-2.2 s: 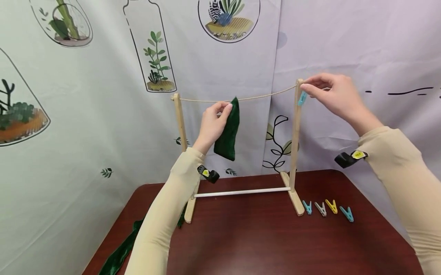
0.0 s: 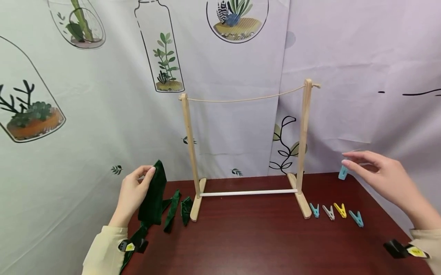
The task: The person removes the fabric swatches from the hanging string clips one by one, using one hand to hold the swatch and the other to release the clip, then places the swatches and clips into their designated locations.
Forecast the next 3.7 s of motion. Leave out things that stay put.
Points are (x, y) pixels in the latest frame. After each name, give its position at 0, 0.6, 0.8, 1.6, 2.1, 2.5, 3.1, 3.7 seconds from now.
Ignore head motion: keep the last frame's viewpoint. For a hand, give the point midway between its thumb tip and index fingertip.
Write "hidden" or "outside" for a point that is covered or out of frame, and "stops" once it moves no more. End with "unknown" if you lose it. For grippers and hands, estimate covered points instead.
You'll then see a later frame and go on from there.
dark green fabric swatch: (154, 195) (147, 231) (146, 245) (155, 252) (163, 257) stops
light blue clothespin: (343, 172) (340, 199) (340, 211) (340, 222) (336, 226) (334, 231) (342, 240) (345, 242)
left hand: (149, 170) (146, 203) (145, 215) (153, 234) (162, 243) (166, 250) stops
right hand: (344, 161) (343, 190) (342, 200) (340, 212) (335, 217) (331, 221) (333, 229) (331, 231)

